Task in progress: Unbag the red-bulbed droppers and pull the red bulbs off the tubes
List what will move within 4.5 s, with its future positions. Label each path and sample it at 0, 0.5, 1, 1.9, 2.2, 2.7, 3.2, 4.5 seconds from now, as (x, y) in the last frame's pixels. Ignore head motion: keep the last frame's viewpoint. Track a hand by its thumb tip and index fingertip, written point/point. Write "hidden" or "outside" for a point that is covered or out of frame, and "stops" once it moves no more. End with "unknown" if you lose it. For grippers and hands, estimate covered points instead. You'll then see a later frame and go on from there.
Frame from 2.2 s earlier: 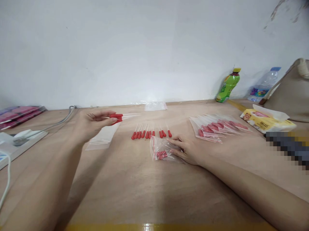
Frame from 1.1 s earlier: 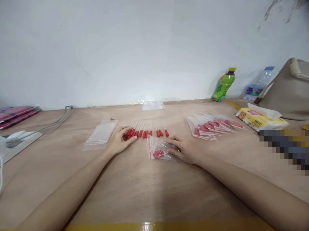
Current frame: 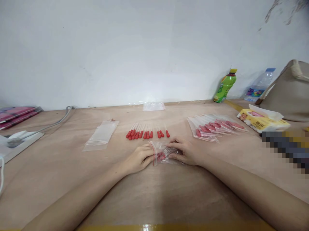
bunch of red-bulbed droppers: (162, 155) (161, 155) (160, 154) (158, 154) (155, 154) (153, 154) (145, 151) hidden
left hand: (158, 158)/(166, 156) (159, 163)/(167, 150) (155, 156)/(165, 157) (156, 155)/(162, 152) (152, 154)/(157, 153) (151, 155)/(156, 151) (144, 154)/(147, 150) unknown
right hand: (170, 157)/(165, 147) (170, 154)/(167, 147) (169, 150)/(167, 149) (170, 155)/(166, 149) stops

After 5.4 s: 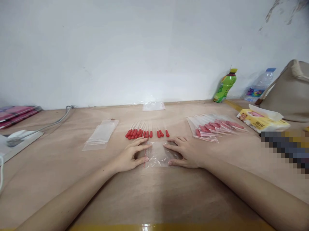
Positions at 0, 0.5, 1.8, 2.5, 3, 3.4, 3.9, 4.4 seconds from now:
clear zip bag: (162, 155) (164, 155) (104, 125) (104, 130) stops
clear zip bag: (202, 130) (198, 127) (194, 130) (150, 164) (155, 157) (148, 156) (147, 154) (147, 153)
bunch of red-bulbed droppers: hidden hidden hidden (161, 160) (161, 152) (153, 152) stops
bunch of red-bulbed droppers: hidden hidden hidden (160, 172) (160, 164) (152, 160) stops
left hand: (148, 159)/(152, 147) (151, 151)/(145, 143) (100, 126)/(96, 124) (141, 146)/(149, 142) (147, 158)/(148, 144) (143, 151)/(143, 142) (162, 164)/(164, 146) (159, 153)/(165, 146)
right hand: (170, 165)/(163, 146) (192, 131)/(188, 128) (189, 129)/(189, 133) (171, 150)/(174, 155) (166, 143)/(169, 143) (168, 152)/(167, 149) (167, 153)/(165, 152) (165, 153)/(163, 155)

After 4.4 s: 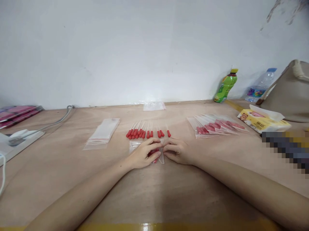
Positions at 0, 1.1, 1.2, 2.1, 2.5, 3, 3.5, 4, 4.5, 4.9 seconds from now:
bunch of red-bulbed droppers: (153, 152) hidden hidden (155, 150) (153, 151) (153, 151) (155, 151) (157, 149) (158, 147) (166, 139)
left hand: (159, 153)/(166, 146) (158, 151)/(161, 153) (158, 151)/(161, 153) (151, 151)/(155, 149) (145, 160)/(150, 144) (147, 160)/(150, 146) (146, 158)/(150, 147) (146, 155)/(150, 149) stops
right hand: (166, 153)/(164, 155) (164, 154)/(164, 155) (164, 154)/(164, 156) (161, 151)/(157, 148) (157, 160)/(157, 151) (157, 163)/(153, 152) (160, 156)/(153, 149) (161, 151)/(156, 150) (158, 152)/(155, 146) (171, 141)/(169, 136)

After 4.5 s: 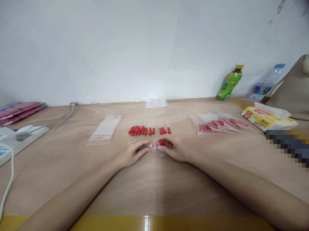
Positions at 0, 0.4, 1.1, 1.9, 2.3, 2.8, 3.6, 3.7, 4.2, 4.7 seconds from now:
bunch of red-bulbed droppers: (160, 143) (169, 135) (176, 127) stops
bunch of red-bulbed droppers: (154, 155) (154, 155) (154, 155) (154, 155) (163, 147) (169, 139) (187, 119) (184, 122) (183, 125) (180, 124)
left hand: (148, 150)/(151, 144) (147, 149)/(150, 144) (147, 149)/(150, 144) (147, 149)/(150, 144) (148, 151)/(152, 144) (149, 156)/(155, 142) (149, 160)/(154, 149) (149, 161)/(154, 152) (151, 166)/(158, 153) (151, 157)/(160, 151)
right hand: (160, 148)/(157, 142) (173, 137)/(171, 132) (178, 129)/(173, 127) (174, 132)/(174, 129) (162, 150)/(158, 147) (169, 142)/(166, 138) (187, 120)/(184, 117) (184, 124)/(180, 121) (180, 126)/(179, 125) (178, 125)/(179, 122)

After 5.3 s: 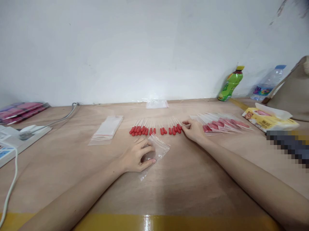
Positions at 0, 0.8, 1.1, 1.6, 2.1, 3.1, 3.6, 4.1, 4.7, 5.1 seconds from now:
clear zip bag: (152, 154) (151, 160) (149, 163) (129, 138) (106, 128) (103, 130) stops
clear zip bag: hidden (205, 126) (205, 126) (205, 125) (192, 133) (153, 157) (153, 160) (152, 160) (152, 161) (150, 162)
left hand: (154, 161)/(156, 152) (156, 167)/(162, 149) (152, 150)/(149, 139) (133, 130)/(126, 120) (106, 124)/(98, 119) (157, 167)/(163, 151) (161, 153)/(169, 151) (160, 152)/(168, 150) (160, 152)/(165, 153) (159, 152)/(161, 155)
right hand: (183, 125)/(182, 123) (171, 141)/(167, 139) (167, 151)/(163, 149) (205, 124)/(209, 124) unknown

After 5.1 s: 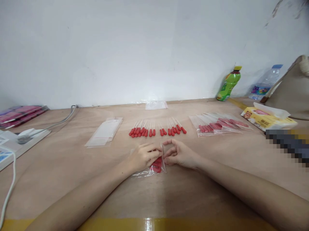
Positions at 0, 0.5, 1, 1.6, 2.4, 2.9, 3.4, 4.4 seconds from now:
clear zip bag: (151, 164) (150, 164) (149, 163) (148, 161) (152, 157) (153, 154) stops
bunch of red-bulbed droppers: (156, 162) (156, 162) (155, 163) (153, 159) (157, 154) (163, 153) (169, 150) (184, 115)
left hand: (159, 154)/(162, 157) (158, 153)/(161, 155) (157, 155)/(159, 156) (149, 151)/(155, 146) (150, 161)/(154, 146) (150, 158)/(154, 146) stops
right hand: (164, 161)/(163, 145) (166, 158)/(166, 160) (164, 157)/(165, 162) (161, 154)/(160, 153) (158, 162)/(156, 153) (161, 157)/(156, 154) (167, 141)/(166, 146) (188, 116)/(187, 111)

